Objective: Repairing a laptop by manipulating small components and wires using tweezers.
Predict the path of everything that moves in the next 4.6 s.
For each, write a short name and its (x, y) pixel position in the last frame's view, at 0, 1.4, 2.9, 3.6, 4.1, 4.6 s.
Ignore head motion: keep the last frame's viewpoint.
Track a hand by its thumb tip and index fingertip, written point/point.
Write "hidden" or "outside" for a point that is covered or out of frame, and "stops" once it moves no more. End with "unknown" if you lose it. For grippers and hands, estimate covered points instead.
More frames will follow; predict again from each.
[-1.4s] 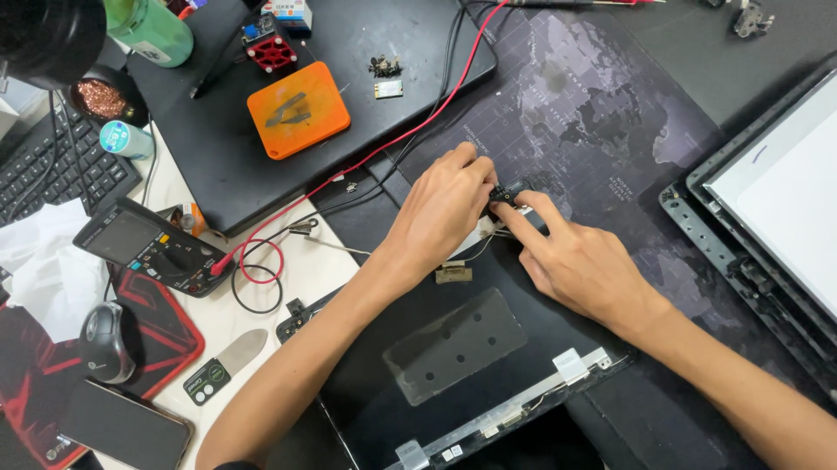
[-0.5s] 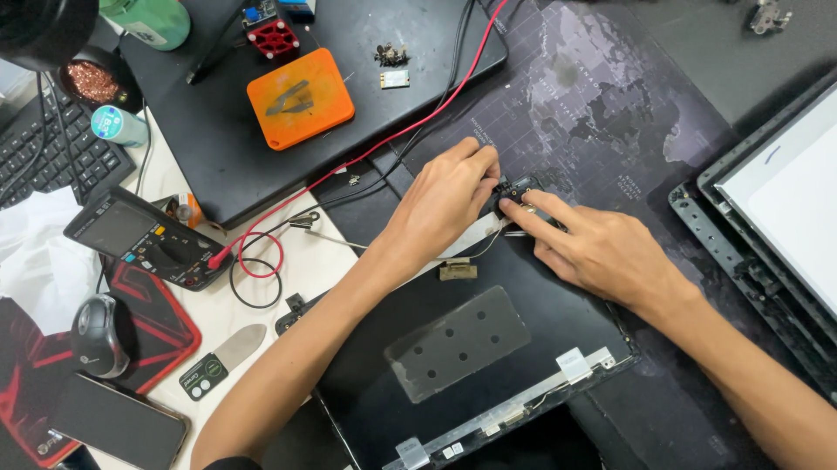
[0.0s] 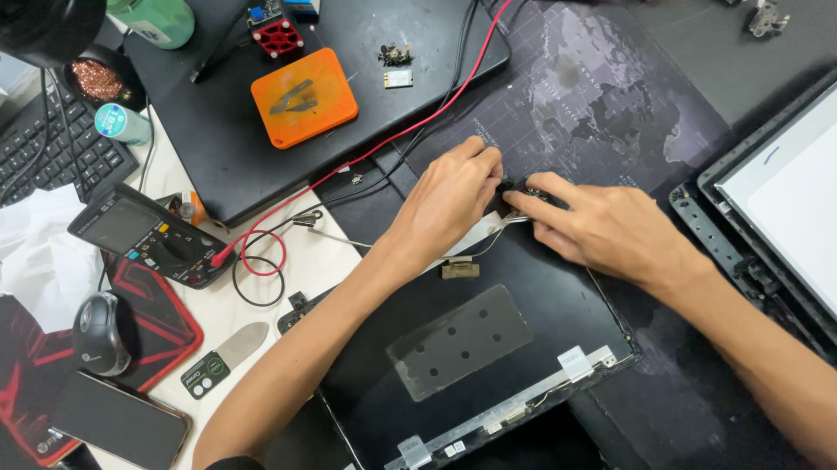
metal tweezers: (523, 219) (518, 221) (537, 168) (523, 218) (521, 228) (523, 218)
gray display cable with connectors: (361, 244) (350, 250) (376, 236) stops
small metal laptop hinge: (513, 192) (504, 195) (505, 175) stops
left hand: (494, 180)/(492, 177) (487, 181)/(482, 174) (492, 234)/(493, 210) (494, 240)/(497, 201) (490, 237)/(491, 217) (493, 237)/(492, 213)
right hand: (535, 231)/(515, 197) (540, 227)/(504, 205) (516, 186)/(514, 166) (540, 226)/(514, 188) (546, 233)/(503, 189) (545, 231)/(503, 188)

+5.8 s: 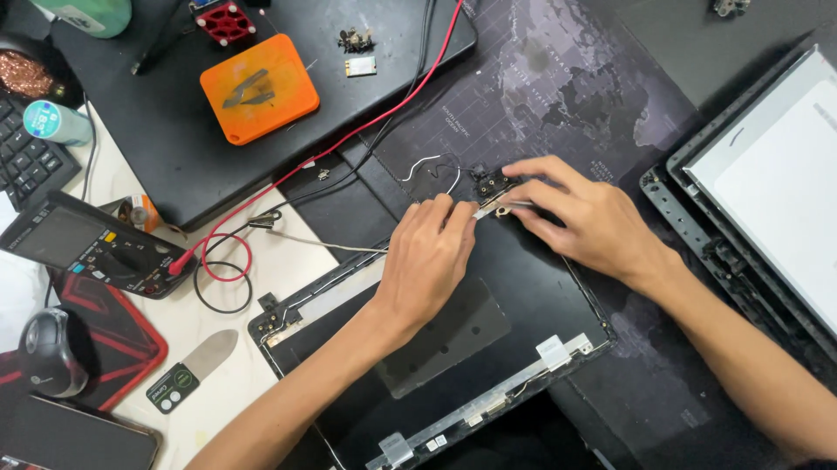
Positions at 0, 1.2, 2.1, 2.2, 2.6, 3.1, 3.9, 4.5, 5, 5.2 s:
metal tweezers: (521, 205) (509, 243) (509, 232) (509, 231) (515, 197) (504, 237) (499, 235) (508, 235) stops
gray display cable with connectors: (366, 249) (364, 249) (361, 247) (360, 247) (362, 246) (362, 247) (350, 242) (345, 239) (344, 230) (345, 224)
left hand: (472, 228)/(470, 210) (472, 218)/(465, 208) (458, 227)/(474, 207) (457, 229)/(477, 206) (464, 222)/(474, 207) (455, 233)/(474, 200) (453, 227)/(457, 204) (437, 229)/(445, 203) (432, 204)/(438, 184) (429, 205)/(438, 178)
right hand: (519, 217)/(511, 200) (521, 250)/(503, 206) (522, 244)/(502, 205) (521, 245)/(501, 205) (501, 202)/(498, 181) (533, 233)/(497, 189) (519, 235)/(488, 192) (525, 231)/(491, 187) (526, 236)/(487, 192) (525, 233)/(484, 196)

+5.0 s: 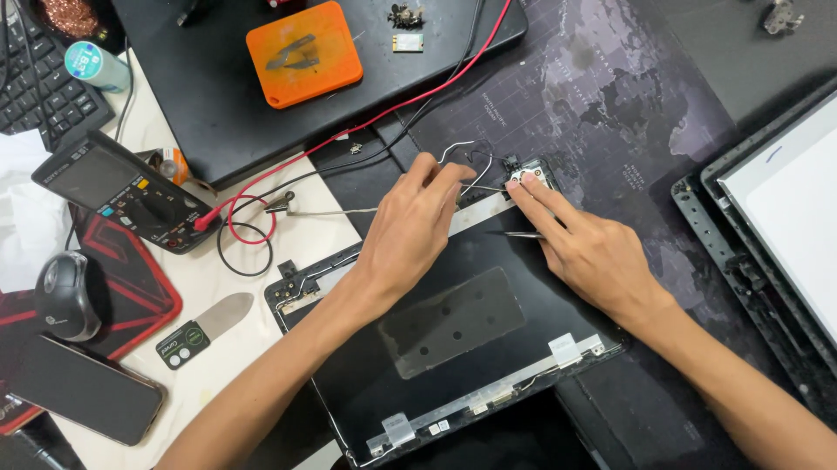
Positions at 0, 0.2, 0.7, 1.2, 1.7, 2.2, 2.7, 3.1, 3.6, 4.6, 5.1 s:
metal tweezers: (528, 235) (529, 235) (523, 238) (524, 235) (523, 233) (522, 235) (521, 233) (522, 227) (514, 214) (499, 221) (497, 219)
gray display cable with connectors: (366, 210) (368, 204) (370, 217) (370, 233) (373, 239) (372, 244) (361, 235) (357, 234) (354, 230) (350, 234) (349, 227)
left hand: (459, 193)/(468, 173) (455, 194)/(469, 168) (462, 209)/(482, 189) (477, 201)/(486, 181) (489, 186)/(485, 178) (471, 215)/(484, 198) (449, 229)/(461, 204) (436, 228)/(457, 202) (433, 221)/(456, 196) (443, 219)/(455, 206) (440, 217)/(455, 198)
right hand: (548, 237)/(516, 188) (548, 234)/(511, 192) (549, 237)/(515, 194) (545, 234)/(513, 194) (545, 235)/(512, 193) (543, 236)/(511, 192) (542, 238)/(501, 193) (542, 231)/(504, 191) (539, 219)/(497, 186) (511, 227)/(494, 196) (508, 223)/(486, 191)

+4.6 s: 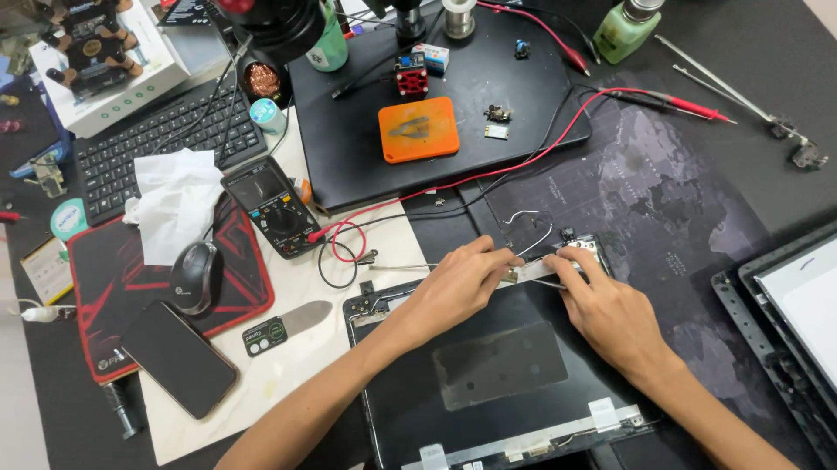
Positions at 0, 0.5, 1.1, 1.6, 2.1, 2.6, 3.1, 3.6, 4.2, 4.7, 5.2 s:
black laptop screen lid: (498, 366) (498, 366) (498, 366) (498, 366) (498, 366) (498, 366) (498, 366) (498, 366) (487, 349) stops
metal tweezers: (553, 285) (551, 283) (549, 279) (547, 278) (548, 279) (556, 282) (547, 281) (539, 284) (513, 307) (497, 297) (489, 301)
gray display cable with connectors: (425, 266) (425, 261) (425, 260) (423, 257) (425, 260) (430, 261) (426, 262) (416, 277) (470, 265) (473, 255) (473, 258)
left hand: (507, 270)/(518, 262) (504, 268)/(519, 255) (501, 269)/(519, 257) (502, 266)/(519, 254) (503, 269)/(521, 254) (497, 275)/(519, 255) (497, 267)/(512, 256) (476, 281)/(494, 267) (438, 289)/(455, 267) (464, 269)/(458, 263) (460, 261)/(458, 254)
right hand: (563, 293)/(552, 262) (560, 289)/(546, 256) (560, 289)/(547, 256) (561, 287)/(544, 255) (559, 288)/(546, 256) (566, 290)/(545, 257) (562, 292)/(536, 261) (564, 293)/(529, 258) (540, 310)/(501, 265) (531, 307)/(489, 258) (516, 308)/(483, 257)

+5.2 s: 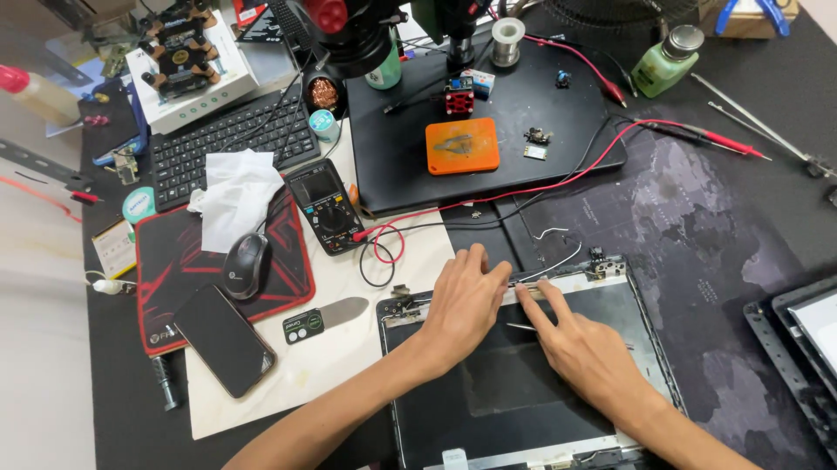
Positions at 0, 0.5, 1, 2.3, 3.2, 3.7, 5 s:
black laptop screen lid: (526, 373) (526, 371) (530, 371) (566, 356) stops
metal tweezers: (526, 328) (524, 328) (523, 325) (569, 324) (559, 305) (557, 307) (534, 300)
gray display cable with connectors: (513, 283) (508, 281) (500, 280) (520, 272) (534, 276) (518, 271) (512, 278)
left hand: (502, 285)/(500, 278) (488, 285)/(497, 280) (491, 282)/(488, 271) (484, 262)/(486, 254) (502, 295)/(510, 283) (489, 283)/(489, 276) (481, 302)/(496, 276)
right hand: (552, 337)/(523, 284) (540, 335)/(515, 282) (546, 331)/(514, 283) (580, 331)/(561, 276) (567, 318)/(549, 280) (580, 324)/(535, 277) (543, 314)/(524, 281)

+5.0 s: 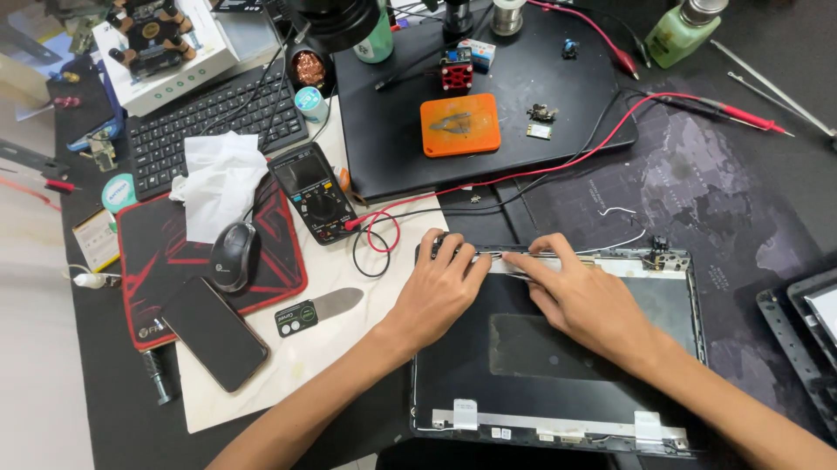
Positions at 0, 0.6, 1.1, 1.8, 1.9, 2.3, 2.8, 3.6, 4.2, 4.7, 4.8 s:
metal tweezers: (521, 277) (513, 282) (513, 283) (515, 294) (513, 295) (507, 286) (501, 281) (472, 249) (459, 245) (467, 234) (466, 233)
gray display cable with connectors: (498, 255) (488, 252) (490, 253) (484, 253) (484, 253) (475, 254) (468, 250) (467, 248) (454, 247) stops
left hand: (467, 280)/(481, 254) (460, 271)/(475, 249) (457, 271)/(478, 250) (447, 269)/(469, 238) (443, 267)/(467, 236) (432, 252)/(435, 224) (438, 251)/(427, 238) (452, 286)/(435, 256) (452, 301)/(440, 269) (455, 309)/(438, 272) (458, 311)/(437, 272)
right hand: (530, 291)/(510, 258) (523, 292)/(501, 254) (523, 294)/(502, 253) (541, 301)/(503, 256) (540, 302)/(502, 258) (530, 297)/(490, 257) (526, 285)/(481, 251) (464, 264)/(456, 223) (447, 255)/(439, 238) (455, 244)/(452, 228) (453, 245)/(452, 228)

